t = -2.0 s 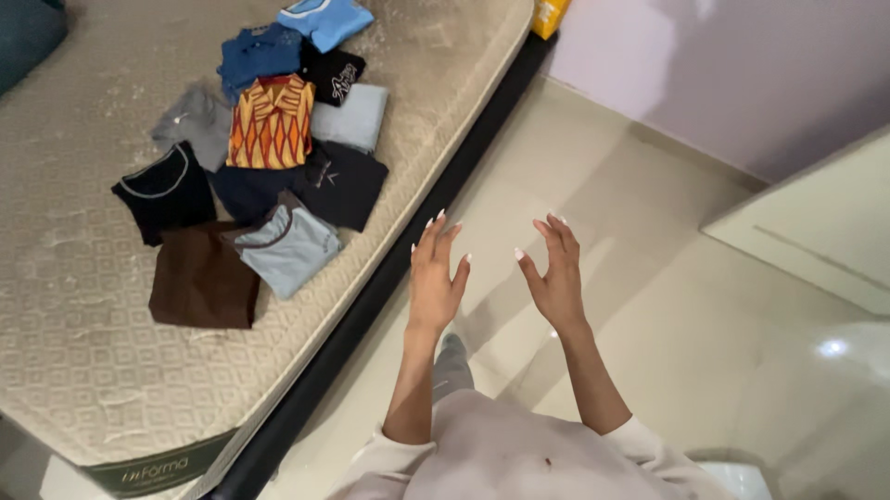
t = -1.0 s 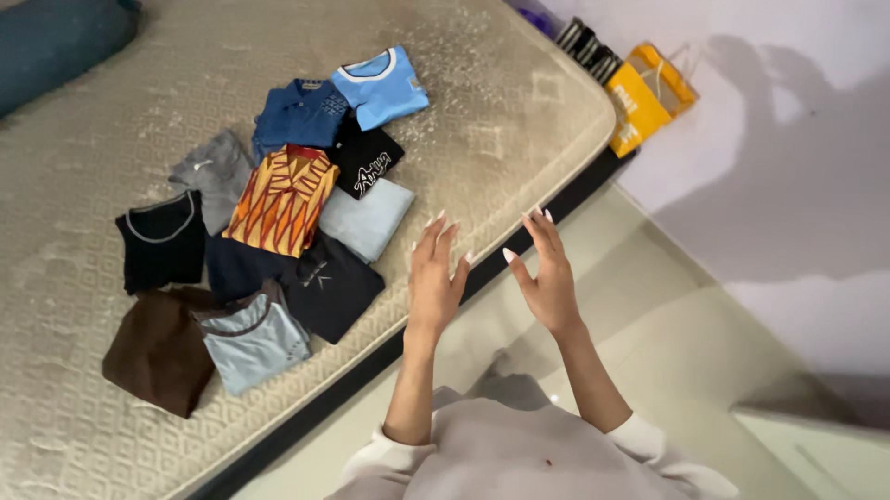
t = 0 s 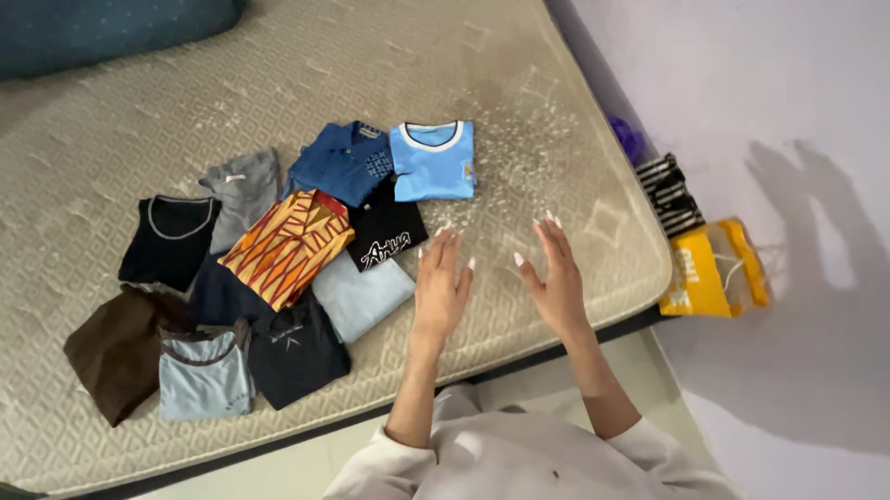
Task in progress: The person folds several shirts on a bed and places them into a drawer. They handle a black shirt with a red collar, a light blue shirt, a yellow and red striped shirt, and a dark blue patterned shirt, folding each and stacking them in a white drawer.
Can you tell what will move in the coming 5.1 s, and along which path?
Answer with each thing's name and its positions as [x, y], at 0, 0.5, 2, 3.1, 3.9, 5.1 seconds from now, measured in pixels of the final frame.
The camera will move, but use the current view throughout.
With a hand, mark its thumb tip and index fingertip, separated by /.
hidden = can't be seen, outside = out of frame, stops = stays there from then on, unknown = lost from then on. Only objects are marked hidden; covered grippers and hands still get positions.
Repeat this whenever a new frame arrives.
light blue shirt with white collar: [432, 161] [432, 161] [438, 158] [443, 168] [456, 175] [485, 175]
left hand: [468, 267]/[458, 233] [480, 187]/[465, 159] [414, 156]/[398, 143] [423, 156]/[407, 155] [435, 177]/[427, 163] [458, 193]/[426, 176]
right hand: [520, 260]/[539, 223] [531, 174]/[541, 138] [457, 151]/[465, 125] [458, 152]/[469, 129] [481, 169]/[475, 148] [528, 152]/[516, 124]

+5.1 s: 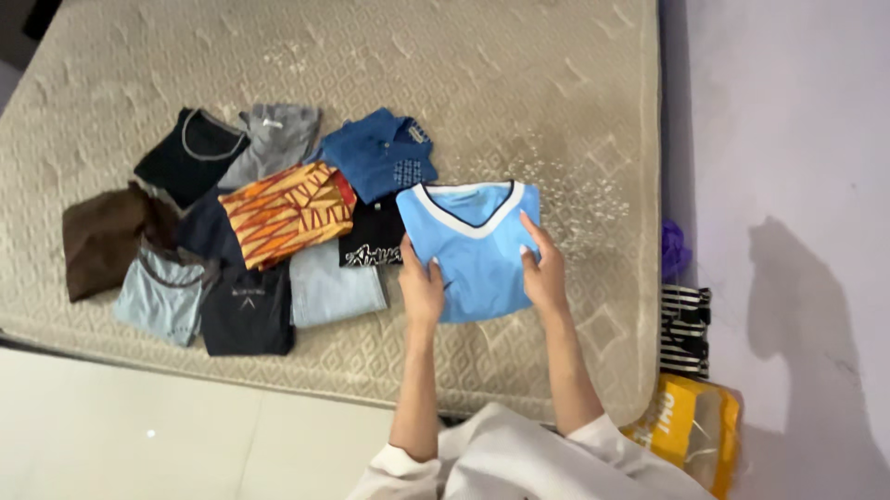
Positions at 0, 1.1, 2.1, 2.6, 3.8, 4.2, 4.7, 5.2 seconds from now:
light blue shirt with white collar: [473, 250] [225, 494] outside outside outside outside outside outside
left hand: [432, 258]/[407, 229] outside outside outside outside outside outside outside
right hand: [524, 249]/[524, 215] [272, 430]/[234, 411] outside outside outside outside outside outside

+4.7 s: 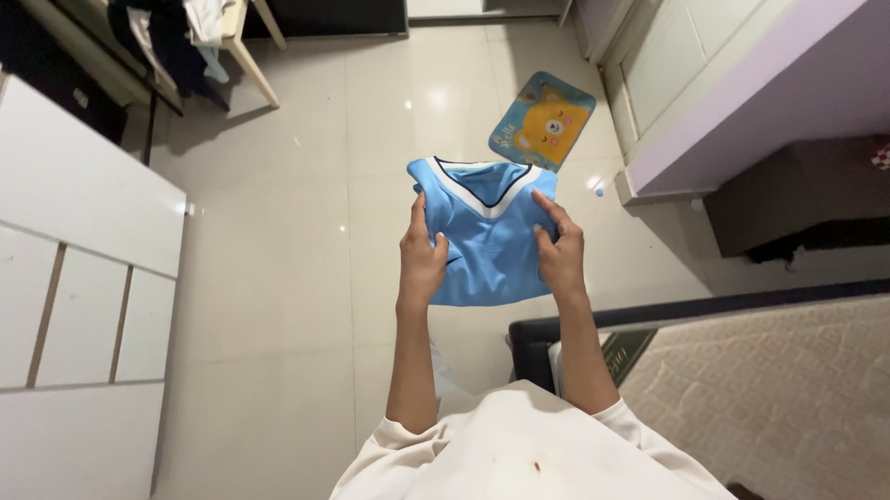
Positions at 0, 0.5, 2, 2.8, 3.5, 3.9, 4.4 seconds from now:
light blue shirt with white collar: [485, 232] [466, 73] outside outside outside outside outside
left hand: [438, 234]/[420, 188] [424, 73]/[414, 29] outside outside outside outside outside
right hand: [537, 227]/[533, 192] [510, 80]/[512, 45] outside outside outside outside outside

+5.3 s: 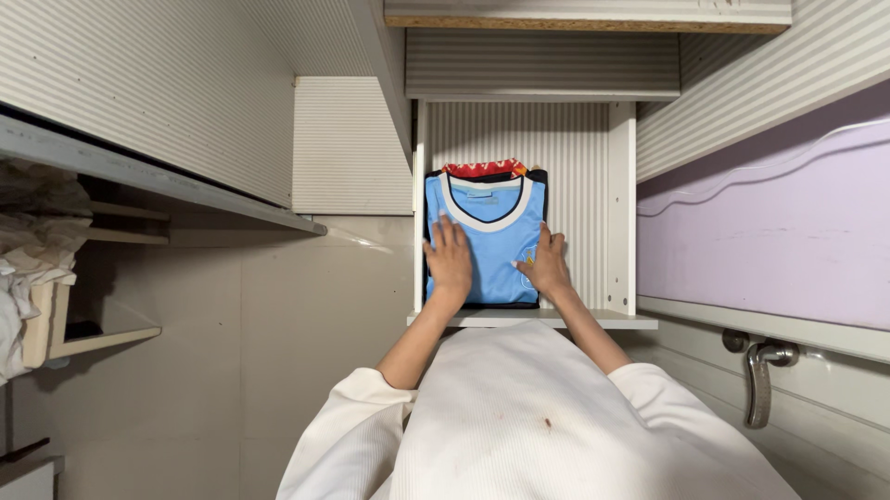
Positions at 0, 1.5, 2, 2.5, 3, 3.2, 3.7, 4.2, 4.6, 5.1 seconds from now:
left hand: [458, 250]/[453, 221] [480, 286]/[479, 215] [489, 246]/[469, 202] [489, 244]/[469, 201] [488, 245]/[469, 201] [492, 245]/[470, 210] [482, 234]/[461, 204] [403, 280]/[366, 259] [288, 356]/[250, 346] outside
right hand: [514, 265]/[545, 221] [501, 296]/[503, 222] [498, 294]/[504, 223] [499, 294]/[505, 221] [492, 284]/[504, 220] [495, 252]/[515, 212] [496, 227]/[503, 189] [418, 251]/[406, 211] [298, 315]/[271, 279] [137, 484]/[89, 461]

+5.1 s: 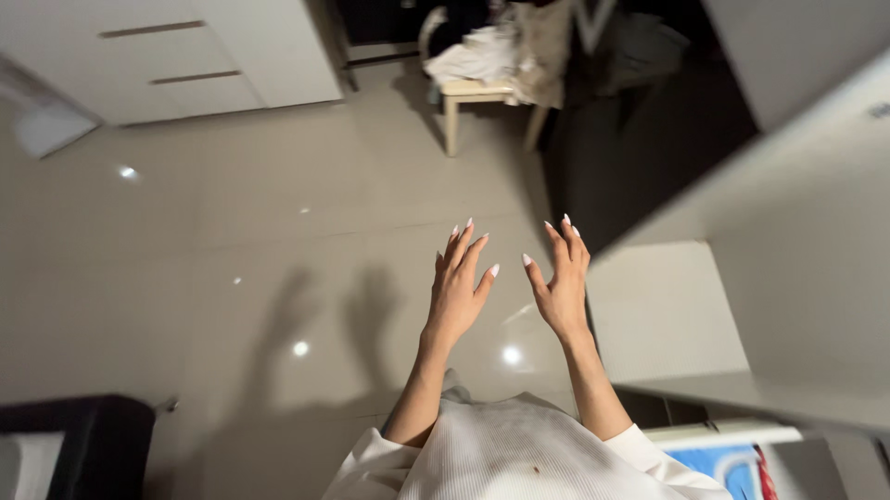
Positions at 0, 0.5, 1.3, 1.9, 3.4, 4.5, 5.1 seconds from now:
left hand: [494, 269]/[484, 238] [352, 225]/[329, 204] [209, 168]/[176, 165] [19, 193]/outside outside outside outside
right hand: [525, 260]/[547, 226] [378, 204]/[382, 169] [221, 140]/[193, 112] [31, 160]/outside outside outside outside

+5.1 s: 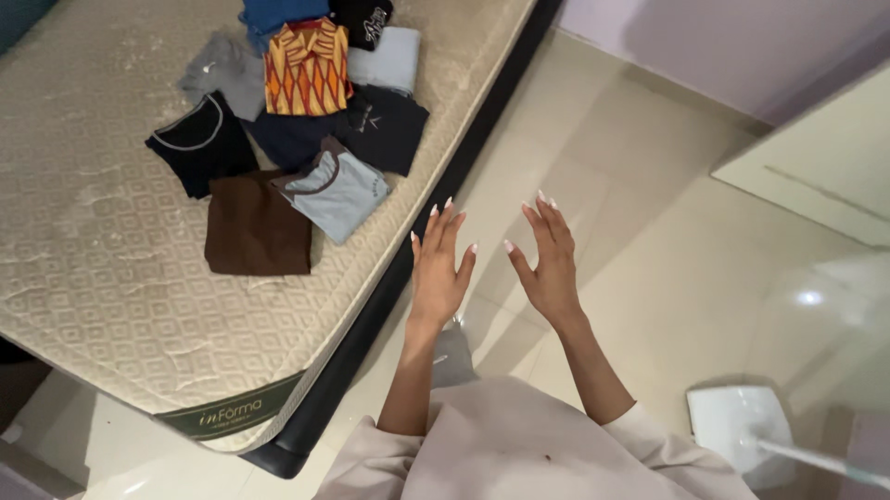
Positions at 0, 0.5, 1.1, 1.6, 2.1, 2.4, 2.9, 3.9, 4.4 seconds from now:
left hand: [474, 248]/[462, 213] [446, 121]/[431, 93] [367, 64]/[343, 42] [339, 11]/outside [326, 12]/[299, 3] [308, 22]/[285, 16] [295, 50]/[273, 45] [284, 62]/[266, 66] [281, 62]/[271, 60]
right hand: [509, 245]/[527, 206] [481, 110]/[493, 70] [399, 41]/outside outside outside outside [334, 23]/outside [327, 54]/[326, 26] [316, 41]/[329, 25]

